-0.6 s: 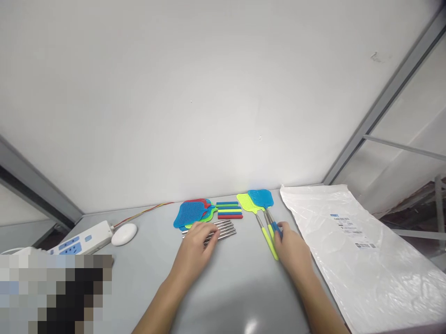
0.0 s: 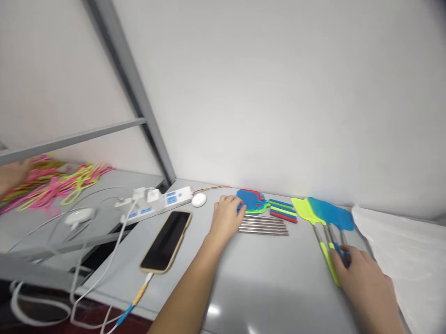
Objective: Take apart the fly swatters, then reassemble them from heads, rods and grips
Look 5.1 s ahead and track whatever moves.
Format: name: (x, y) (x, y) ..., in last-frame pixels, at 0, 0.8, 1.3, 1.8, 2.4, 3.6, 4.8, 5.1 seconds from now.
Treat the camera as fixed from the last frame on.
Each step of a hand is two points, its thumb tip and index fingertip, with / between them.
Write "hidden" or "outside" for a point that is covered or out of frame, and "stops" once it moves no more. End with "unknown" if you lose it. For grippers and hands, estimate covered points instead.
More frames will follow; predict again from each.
blue fly swatter head: (249, 199) (249, 199) (249, 199) (244, 201) (241, 202) (246, 263) (241, 269) (243, 269)
thin metal rod: hidden hidden hidden hidden hidden (260, 237) (291, 262) (291, 257)
left hand: (242, 206)/(241, 206) (241, 222)/(238, 215) (243, 219)/(240, 209) (241, 218)/(239, 208) (229, 209)/(233, 200) (262, 282)/(266, 282) (253, 279)/(256, 251) (254, 281)/(258, 253)
right hand: (333, 249)/(339, 249) (303, 233)/(305, 232) (265, 205)/(265, 201) (260, 203)/(260, 203) (254, 207)/(251, 206) (286, 241)/(286, 241) (267, 263)/(260, 269) (267, 261)/(260, 265)

